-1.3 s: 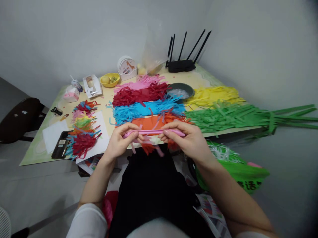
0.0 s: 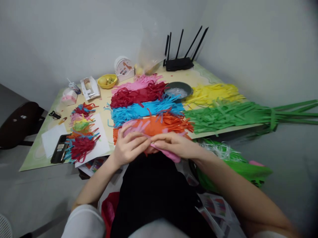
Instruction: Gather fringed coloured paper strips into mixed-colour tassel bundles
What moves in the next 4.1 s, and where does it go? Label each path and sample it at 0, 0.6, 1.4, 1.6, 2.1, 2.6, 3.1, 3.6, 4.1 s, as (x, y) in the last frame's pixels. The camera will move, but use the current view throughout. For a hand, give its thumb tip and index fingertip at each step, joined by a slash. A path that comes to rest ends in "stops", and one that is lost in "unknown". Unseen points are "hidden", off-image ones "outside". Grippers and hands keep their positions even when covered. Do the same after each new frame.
pink fringed paper strip: (152, 141) (151, 132) (146, 137) (146, 137) (145, 142) (141, 140) (141, 143) (143, 155) (141, 164)
small clear plastic tie: hidden hidden hidden hidden hidden hidden (174, 86) (151, 142) (142, 150)
left hand: (144, 144)/(150, 143) (148, 130)/(151, 127) (142, 125)/(144, 129) (141, 125)/(144, 129) (139, 129)/(141, 133) (133, 129)/(135, 131) (132, 131)/(135, 134) (138, 141)/(141, 142) (142, 152)/(142, 153)
right hand: (155, 146)/(150, 147) (150, 129)/(149, 130) (171, 94)/(173, 93) (177, 89)/(176, 90) (183, 93)/(185, 96) (171, 97)/(172, 95) (174, 88)/(172, 86) (152, 142)/(155, 139) (141, 155)/(143, 151)

